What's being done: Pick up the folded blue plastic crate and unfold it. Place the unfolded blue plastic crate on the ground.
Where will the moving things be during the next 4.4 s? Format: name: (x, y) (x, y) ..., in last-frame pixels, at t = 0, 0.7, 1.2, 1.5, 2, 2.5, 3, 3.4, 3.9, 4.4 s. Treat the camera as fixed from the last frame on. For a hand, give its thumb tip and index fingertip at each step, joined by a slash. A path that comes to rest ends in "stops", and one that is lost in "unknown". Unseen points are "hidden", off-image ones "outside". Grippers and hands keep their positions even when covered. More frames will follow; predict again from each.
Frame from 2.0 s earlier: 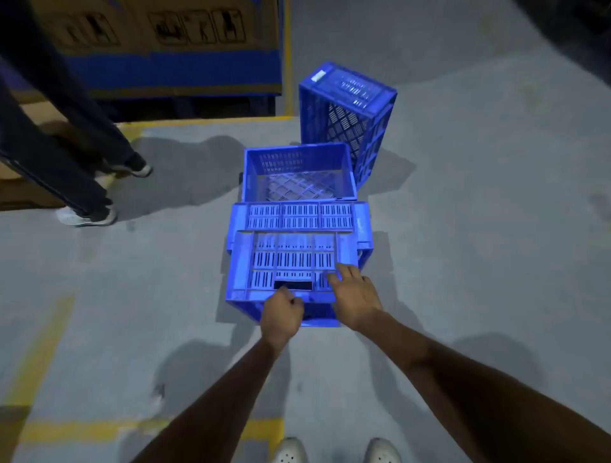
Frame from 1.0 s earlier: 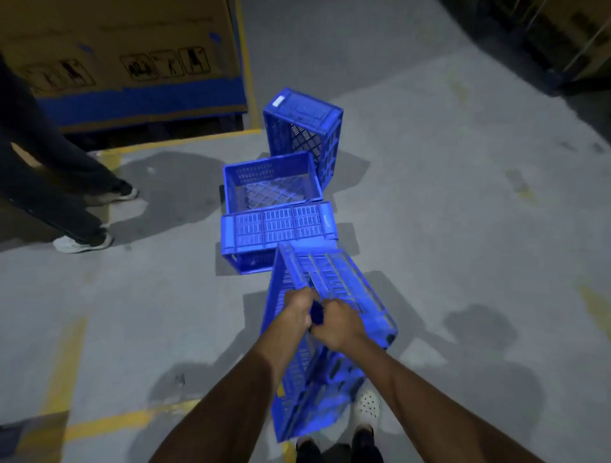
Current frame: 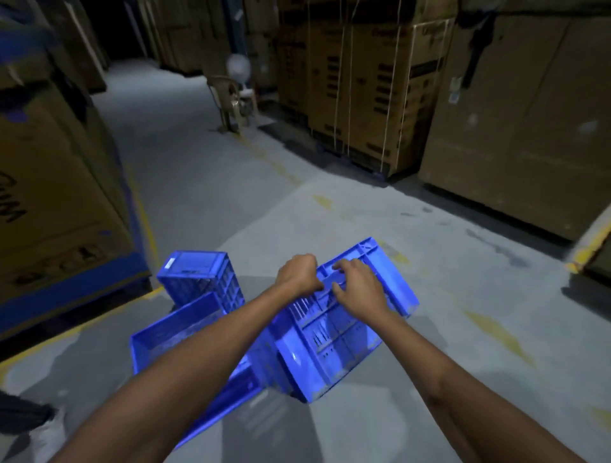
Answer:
blue plastic crate with grey dusty base: (320, 329) (396, 244) (434, 171) (455, 146) (463, 135) (501, 126) (494, 122) (498, 131) (495, 151) (475, 198)
left hand: (322, 287)/(311, 277) (397, 203)/(400, 191) (399, 114)/(389, 135) (424, 85)/(416, 115) (480, 77)/(480, 97) (505, 111)/(493, 108) (531, 109)/(517, 99) (494, 131)/(494, 128) (489, 155)/(489, 156) (464, 205)/(466, 206)
right hand: (336, 285)/(337, 271) (395, 202)/(407, 184) (426, 111)/(445, 132) (470, 87)/(481, 108) (502, 68)/(489, 92) (565, 66)/(554, 90) (539, 121)/(548, 124) (528, 131)/(532, 128) (521, 162)/(519, 163) (490, 213)/(489, 214)

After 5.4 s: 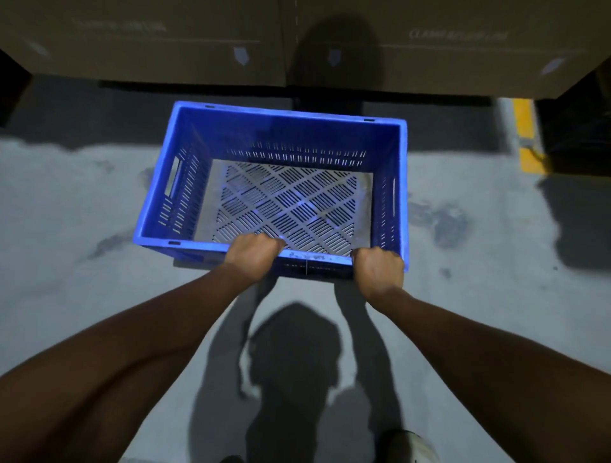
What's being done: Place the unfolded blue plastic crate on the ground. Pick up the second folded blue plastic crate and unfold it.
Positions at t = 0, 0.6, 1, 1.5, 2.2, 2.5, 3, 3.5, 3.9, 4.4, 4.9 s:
blue plastic crate with grey dusty base: (280, 191) (279, 195) (278, 193) (280, 205) (280, 205) (280, 205) (280, 205) (280, 205) (280, 205) hidden hidden
left hand: (270, 251)/(275, 245) (267, 255)/(274, 251) (279, 280)/(284, 226) unknown
right hand: (367, 260)/(360, 259) (368, 261)/(362, 260) (353, 276)/(347, 233) unknown

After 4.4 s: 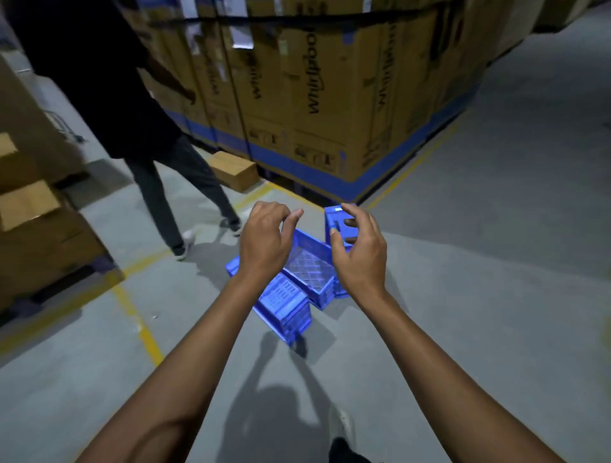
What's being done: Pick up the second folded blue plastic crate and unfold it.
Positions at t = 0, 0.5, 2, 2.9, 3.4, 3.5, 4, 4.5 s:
blue plastic crate with slotted sides: (277, 304) (277, 304) (277, 304) (277, 304) (269, 288) (268, 287) (215, 314) (202, 279)
left hand: (294, 207)/(285, 228) (248, 196)/(251, 196) (203, 167)/(209, 172) (253, 274)/(259, 277) (261, 303)/(272, 289) (260, 298)/(271, 288) (245, 280)/(243, 283) (207, 251)/(208, 250)
right hand: (336, 230)/(341, 207) (279, 191)/(275, 198) (220, 187)/(218, 187) (262, 300)/(275, 295) (276, 309)/(284, 295) (269, 310)/(283, 297) (236, 280)/(238, 285) (206, 250)/(218, 249)

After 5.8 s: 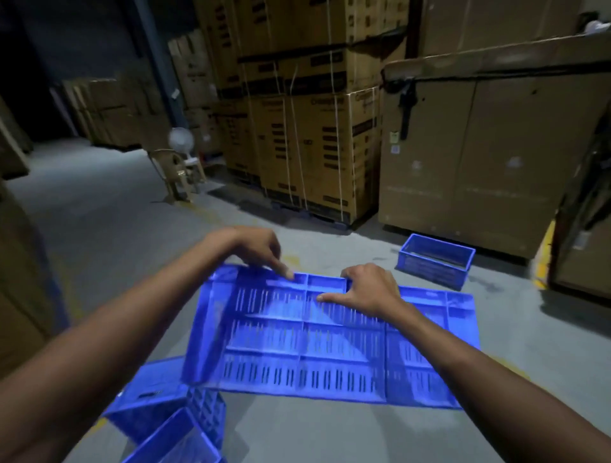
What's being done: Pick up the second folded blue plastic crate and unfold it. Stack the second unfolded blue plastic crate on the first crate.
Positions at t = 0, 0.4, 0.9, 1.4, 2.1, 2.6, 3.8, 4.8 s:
blue plastic crate with slotted sides: (329, 339) (372, 288) (358, 244) (396, 201) (417, 190) (421, 187) (417, 229) (438, 237)
left hand: (295, 275)/(274, 272) (359, 276)/(346, 260) (360, 235)/(351, 225) (384, 205)/(382, 199) (408, 195)/(407, 191) (410, 195)/(413, 195) (407, 236)/(409, 237) (427, 243)/(429, 244)
right hand: (318, 296)/(356, 291) (350, 259)/(377, 251) (378, 245)/(389, 240) (405, 206)/(412, 201) (427, 191)/(428, 189) (428, 195)/(427, 196) (422, 239)/(421, 240) (443, 247)/(445, 247)

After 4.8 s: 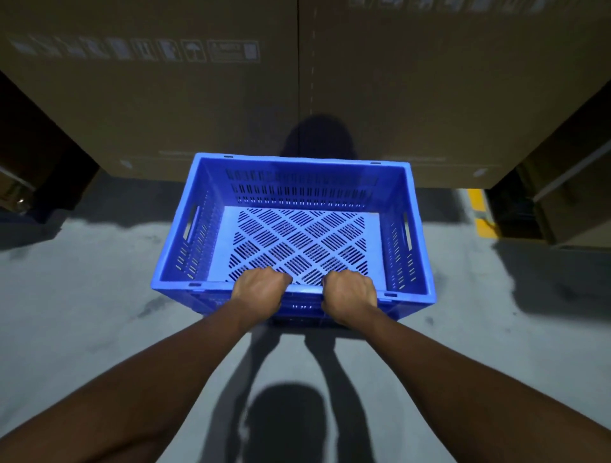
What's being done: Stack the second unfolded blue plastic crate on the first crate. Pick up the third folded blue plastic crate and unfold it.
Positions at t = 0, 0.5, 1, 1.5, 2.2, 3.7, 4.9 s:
blue plastic crate with slotted sides: (296, 236) (296, 237) (288, 246) stops
left hand: (271, 290)/(280, 284) (282, 300)/(281, 277) (285, 313)/(266, 241) unknown
right hand: (330, 293)/(331, 284) (325, 297)/(322, 281) (317, 325)/(321, 260) unknown

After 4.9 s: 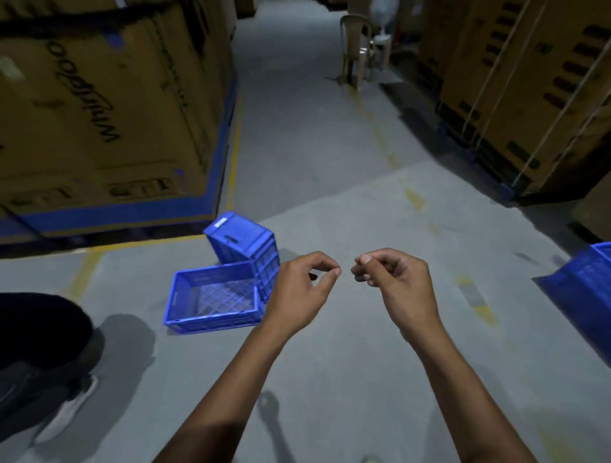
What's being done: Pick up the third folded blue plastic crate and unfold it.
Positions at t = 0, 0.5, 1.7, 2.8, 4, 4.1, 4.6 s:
blue plastic crate with lattice base: (214, 298) (214, 298) (214, 298) (207, 291) (170, 310) (162, 309) (136, 281)
left hand: (338, 269)/(340, 271) (90, 314)/(86, 317) (143, 250)/(146, 249) (214, 321)/(217, 316) (180, 308)/(190, 303) (173, 308)/(181, 304) (140, 298)/(147, 293)
right hand: (365, 257)/(357, 266) (138, 298)/(130, 307) (191, 230)/(187, 235) (229, 322)/(233, 307) (198, 304)/(203, 301) (188, 310)/(197, 303) (164, 294)/(172, 287)

